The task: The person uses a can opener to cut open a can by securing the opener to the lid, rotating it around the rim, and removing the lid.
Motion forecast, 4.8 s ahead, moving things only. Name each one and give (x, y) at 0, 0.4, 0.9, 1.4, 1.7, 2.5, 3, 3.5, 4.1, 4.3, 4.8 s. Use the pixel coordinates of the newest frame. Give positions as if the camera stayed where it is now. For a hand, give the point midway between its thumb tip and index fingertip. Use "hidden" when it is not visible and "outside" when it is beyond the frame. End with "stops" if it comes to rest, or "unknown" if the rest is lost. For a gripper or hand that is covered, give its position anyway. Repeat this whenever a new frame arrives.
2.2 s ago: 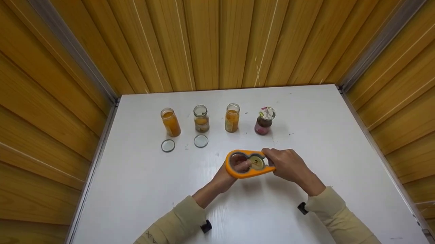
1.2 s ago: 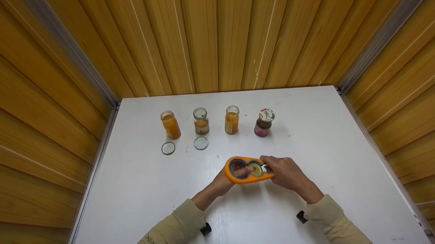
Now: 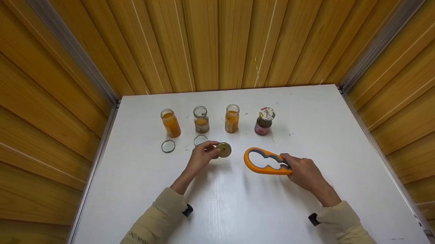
orange and grey jar opener: (268, 161) (274, 160) (275, 159) (275, 159) (275, 160) (279, 160) (281, 158) (287, 158) (294, 156) (296, 155) (300, 155)
gold metal lid with pale underside: (224, 150) (224, 138) (231, 136) (233, 141) (234, 142) (231, 142) stops
left hand: (224, 150) (225, 139) (235, 141) (237, 145) (238, 147) (231, 148) (237, 143) (246, 138) (253, 129) (256, 128) (263, 123)
right hand: (285, 166) (290, 164) (292, 163) (292, 165) (292, 165) (296, 165) (300, 164) (305, 165) (313, 164) (315, 164) (320, 164)

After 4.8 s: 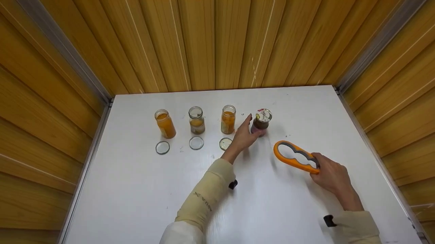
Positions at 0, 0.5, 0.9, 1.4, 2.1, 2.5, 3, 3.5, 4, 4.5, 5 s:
orange and grey jar opener: (296, 157) (301, 156) (299, 158) (300, 156) (300, 152) (293, 151) (273, 154) (245, 163) (231, 173) (230, 175) (229, 176)
dark glass jar with pink label: (260, 125) (261, 123) (262, 124) (263, 129) (262, 150) (257, 164) (243, 179) (234, 184) (232, 186) stops
white lid with colorful print: (264, 115) (263, 115) (264, 115) (265, 122) (264, 143) (260, 158) (245, 172) (234, 179) stops
left hand: (259, 125) (264, 123) (267, 122) (267, 129) (268, 151) (264, 164) (251, 178) (243, 184) stops
right hand: (316, 167) (320, 166) (320, 167) (319, 166) (319, 163) (312, 161) (292, 161) (262, 167) (250, 174) stops

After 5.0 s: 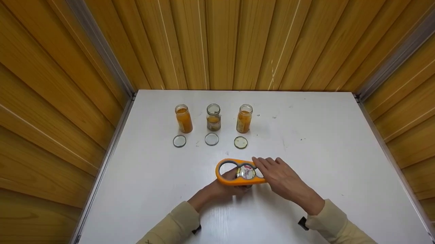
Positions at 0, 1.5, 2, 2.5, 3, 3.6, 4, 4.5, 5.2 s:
orange and grey jar opener: (243, 172) (243, 173) (240, 168) (236, 160) (236, 161) (240, 161) (241, 161) (242, 166) (244, 164)
white lid with colorful print: (246, 172) (246, 174) (243, 169) (239, 162) (240, 163) (242, 164) (243, 163) (246, 167) (247, 165)
left hand: (254, 181) (252, 181) (252, 172) (244, 163) (243, 162) (247, 164) (250, 166) (255, 173) (258, 173)
right hand: (264, 170) (263, 177) (261, 176) (256, 170) (256, 172) (254, 176) (258, 174) (264, 176) (265, 172)

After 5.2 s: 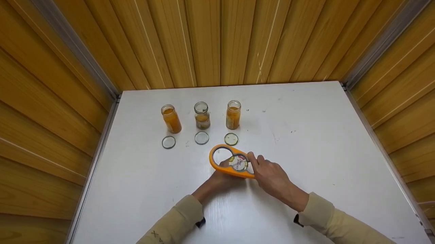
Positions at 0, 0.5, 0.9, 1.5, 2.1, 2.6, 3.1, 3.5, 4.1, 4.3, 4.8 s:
orange and grey jar opener: (235, 162) (236, 162) (241, 162) (250, 161) (255, 155) (257, 153) (267, 149) (282, 142) (304, 137) (310, 136) (315, 135)
dark glass jar with pink label: hidden hidden hidden hidden hidden hidden (260, 159) (259, 160) (260, 156) (262, 149) (262, 130)
white lid with colorful print: (239, 163) (240, 162) (244, 161) (253, 159) (259, 155) (260, 153) (270, 149) (286, 143) (308, 138) (313, 138) (318, 137)
left hand: (250, 169) (251, 169) (254, 168) (262, 166) (270, 161) unknown
right hand: (256, 168) (257, 165) (261, 160) (269, 156) (275, 153) (276, 153) (285, 150) (301, 146) (323, 145) (328, 145) (333, 145)

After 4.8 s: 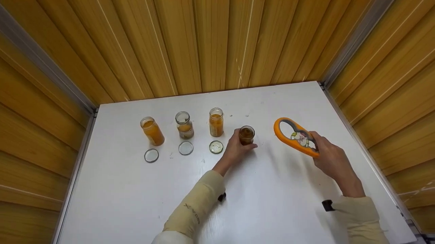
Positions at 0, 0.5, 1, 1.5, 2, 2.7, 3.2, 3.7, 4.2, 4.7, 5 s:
orange and grey jar opener: (298, 138) (302, 135) (302, 135) (302, 135) (300, 133) (296, 131) (292, 131) (287, 134) (281, 142) (272, 148) (266, 153)
dark glass jar with pink label: (246, 136) (247, 122) (246, 118) (246, 118) (246, 119) (244, 120) stops
white lid with colorful print: (300, 139) (304, 137) (304, 137) (305, 136) (303, 134) (299, 133) (295, 133) (290, 136) (283, 143) (275, 150) (270, 154)
left hand: (255, 140) (254, 126) (253, 121) (250, 121) (247, 123) (245, 125) (254, 129) (264, 138) (262, 145) (259, 151) (259, 155)
right hand: (315, 146) (318, 144) (318, 144) (318, 144) (317, 142) (314, 140) (312, 140) (307, 142) (300, 148) (291, 153) (286, 158)

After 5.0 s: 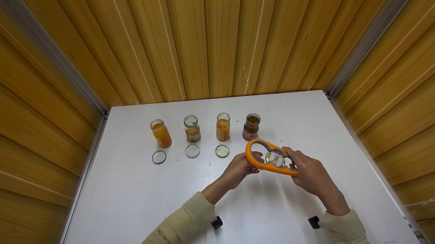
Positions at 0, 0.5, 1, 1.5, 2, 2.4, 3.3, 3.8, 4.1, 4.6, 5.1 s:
orange and grey jar opener: (272, 158) (268, 163) (263, 169) (260, 171) (258, 174) (257, 175) (256, 176) (256, 175) (258, 175) (266, 167) (279, 159)
white lid with colorful print: (275, 159) (271, 164) (267, 169) (264, 172) (261, 174) (261, 176) (259, 177) (257, 178) (255, 182) (245, 175) (241, 164)
left hand: (265, 159) (264, 165) (261, 167) (261, 172) (259, 176) (259, 176) (260, 176) (256, 179) (253, 182) (246, 174) (240, 164)
right hand: (291, 163) (286, 167) (281, 170) (278, 172) (276, 174) (275, 177) (273, 179) (273, 176) (275, 177) (285, 173) (299, 168)

